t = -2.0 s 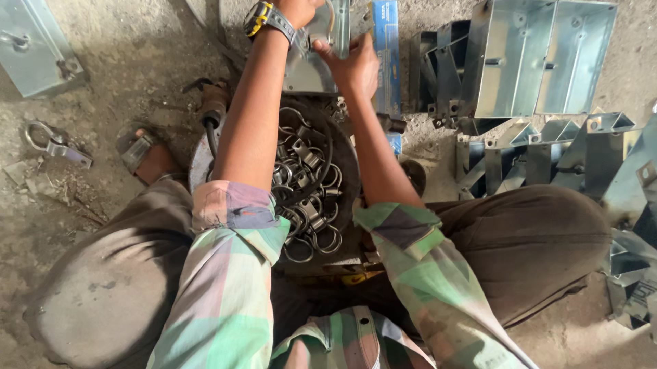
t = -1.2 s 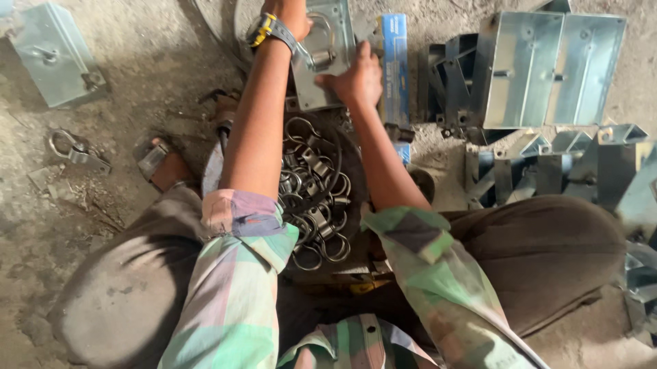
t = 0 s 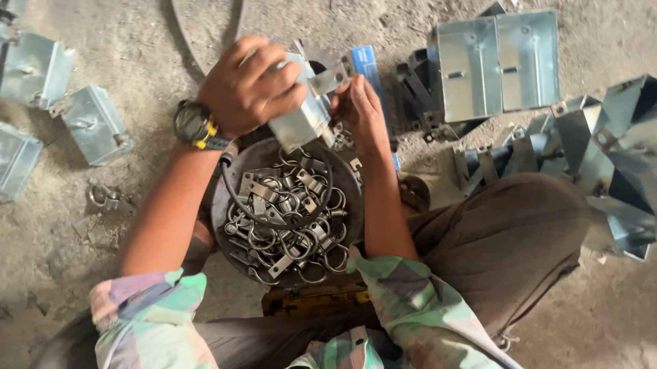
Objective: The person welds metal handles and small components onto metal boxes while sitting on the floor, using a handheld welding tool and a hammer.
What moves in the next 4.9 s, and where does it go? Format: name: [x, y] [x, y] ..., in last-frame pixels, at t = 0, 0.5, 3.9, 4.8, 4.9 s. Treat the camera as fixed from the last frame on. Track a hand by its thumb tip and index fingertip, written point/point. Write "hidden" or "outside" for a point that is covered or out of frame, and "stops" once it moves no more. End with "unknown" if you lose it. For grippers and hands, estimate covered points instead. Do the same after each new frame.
galvanized metal box: [300, 103] [296, 65] hidden [244, 87] [269, 96]
welding electrode holder: [227, 152] [227, 152] [227, 152] [402, 130] [412, 123]
left hand: [294, 82]/[295, 83] [238, 36]/[248, 30] unknown
right hand: [358, 80]/[339, 91] [349, 72]/[338, 94] [240, 157]/[245, 166] [358, 169]/[368, 145] [369, 161]/[381, 146]

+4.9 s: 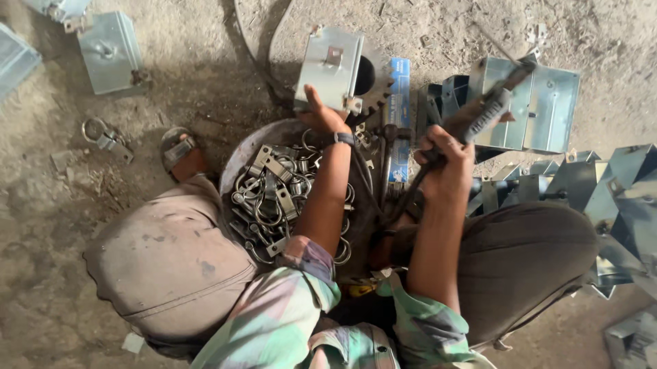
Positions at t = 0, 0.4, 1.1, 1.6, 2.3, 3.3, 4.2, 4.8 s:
galvanized metal box: [330, 70] [336, 79] [349, 77] [356, 68] [356, 72] [357, 76] [356, 73] [350, 76]
welding electrode holder: [485, 111] [463, 104] [411, 112] [401, 117] [387, 110] [384, 112] [386, 111] [380, 110]
left hand: [309, 89]/[304, 97] [330, 99]/[300, 108] [348, 67]/[349, 65] [354, 57]/[354, 53] [356, 58]/[356, 54] [351, 57]/[352, 57] [355, 57]/[354, 54] [342, 59]/[344, 58]
right hand: [439, 134]/[448, 126] [433, 130]/[443, 118] [395, 130]/[413, 125] [374, 126]/[416, 120] [361, 125]/[404, 107] [362, 126]/[400, 105] [361, 122]/[403, 108] [356, 125]/[392, 108]

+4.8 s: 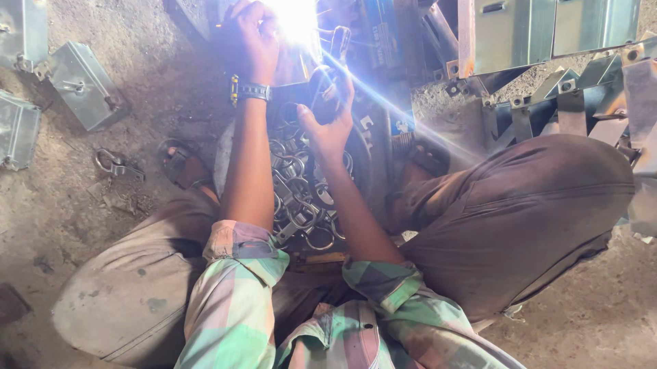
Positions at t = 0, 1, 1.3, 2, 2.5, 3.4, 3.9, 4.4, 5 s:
galvanized metal box: [287, 39] [291, 39] [288, 40] [283, 40] [214, 24] [285, 60] [283, 60] [274, 60] [271, 57]
welding electrode holder: [328, 77] [356, 72] [357, 71] [425, 83] [421, 94] [333, 88] [315, 92] [313, 84] [314, 82]
left hand: [270, 22]/[269, 21] [284, 14]/[273, 15] [279, 15]/[267, 14] [318, 70]/[255, 69] [163, 58]/[230, 17] [263, 100]/[218, 44] [262, 97]/[216, 47] [256, 102]/[213, 51] [256, 101]/[214, 52]
right hand: [300, 108]/[342, 68] [321, 97]/[377, 66] [324, 97]/[379, 67] [396, 99]/[453, 79] [408, 103]/[457, 81] [312, 122]/[349, 74] [297, 125]/[329, 73] [295, 121]/[323, 69] [289, 115]/[326, 65]

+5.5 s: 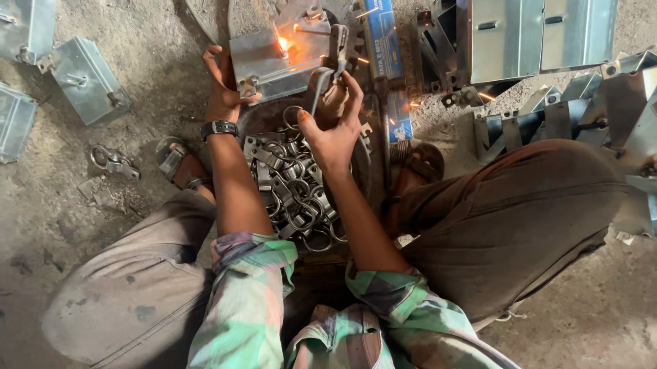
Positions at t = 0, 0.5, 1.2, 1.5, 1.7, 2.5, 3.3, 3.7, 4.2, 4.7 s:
galvanized metal box: [279, 58] [280, 55] [291, 38] [291, 33] [284, 43] [295, 35] stops
welding electrode holder: [328, 80] [318, 79] [333, 67] [363, 52] [344, 63] [323, 76] [317, 83] [323, 78] [331, 72] [325, 77]
left hand: [262, 96]/[222, 45] [261, 94]/[220, 42] [267, 80]/[230, 25] [264, 77]/[223, 22] [270, 77]/[216, 18] [295, 59]/outside [295, 64]/[244, 3] [292, 60]/[249, 5] [295, 56]/[251, 2] [295, 55]/[253, 7]
right hand: [303, 111]/[342, 71] [296, 112]/[330, 71] [309, 104]/[346, 58] [328, 90]/[380, 42] [324, 108]/[366, 55] [315, 121]/[336, 65] [306, 119]/[325, 64] [301, 120]/[316, 65] [320, 117]/[341, 61] [313, 114]/[333, 60]

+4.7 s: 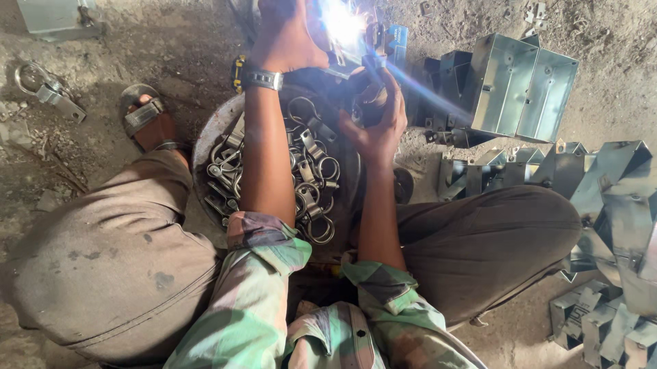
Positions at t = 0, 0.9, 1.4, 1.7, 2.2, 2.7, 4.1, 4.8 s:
galvanized metal box: [337, 36] [334, 32] [336, 47] [300, 33] hidden hidden hidden hidden
welding electrode holder: [370, 80] [443, 76] [460, 108] [457, 105] [453, 96] [442, 106] [345, 131] [222, 50]
metal ring handle with tab: hidden hidden hidden hidden hidden hidden [210, 58] [71, 62]
left hand: [324, 51]/outside [313, 55]/outside [327, 65]/outside [299, 55]/outside outside [287, 145]/[273, 133] [169, 48]/[185, 43] [31, 75]/[41, 46]
right hand: [343, 110]/[385, 68] [388, 102]/[451, 77] [411, 100]/[458, 87] [418, 95]/[463, 93] [426, 94]/[460, 83] [433, 89]/[433, 86] [338, 117]/[337, 118] [212, 58]/[224, 50]

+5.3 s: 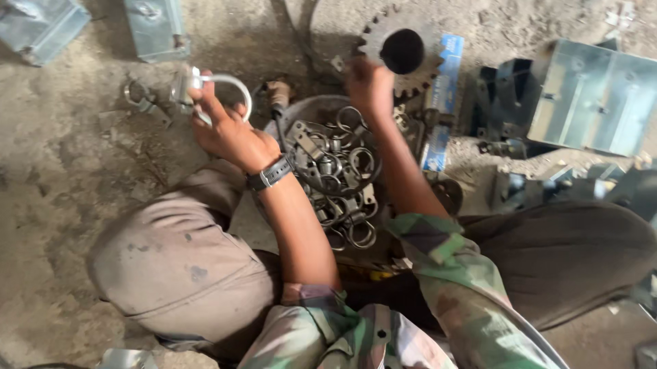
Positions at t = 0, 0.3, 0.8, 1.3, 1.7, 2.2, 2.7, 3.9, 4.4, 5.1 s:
metal ring handle with tab: [210, 95] [252, 83] [286, 85] [334, 91] [389, 83] [427, 40] [423, 49] [412, 70] [418, 73] [408, 75]
galvanized metal box: [570, 94] [570, 94] [562, 96] [413, 66] [427, 69] [427, 69] [427, 69] [420, 66] [424, 63] [417, 54]
ball-peen hammer: [430, 128] [430, 128] [430, 128] [430, 128] [430, 128] [430, 128] [430, 128] [430, 128] [460, 117] [435, 61]
left hand: [192, 93]/[196, 86] [239, 78]/[247, 73] [268, 81]/[275, 71] [332, 96]/[327, 93] [393, 87]/[386, 85] [428, 42]/[437, 29] [425, 49]/[417, 50] [409, 99]/[403, 97] [404, 108]/[407, 92] [416, 106]/[391, 96]
right hand: [350, 69]/[350, 64] [553, 82]/[557, 79] [540, 110]/[532, 112] [382, 87]/[384, 84] [448, 62]/[458, 27] [417, 67]/[445, 25] [414, 63]/[426, 42] [432, 141]/[435, 137] [450, 123]/[446, 131] [434, 87]/[441, 77]

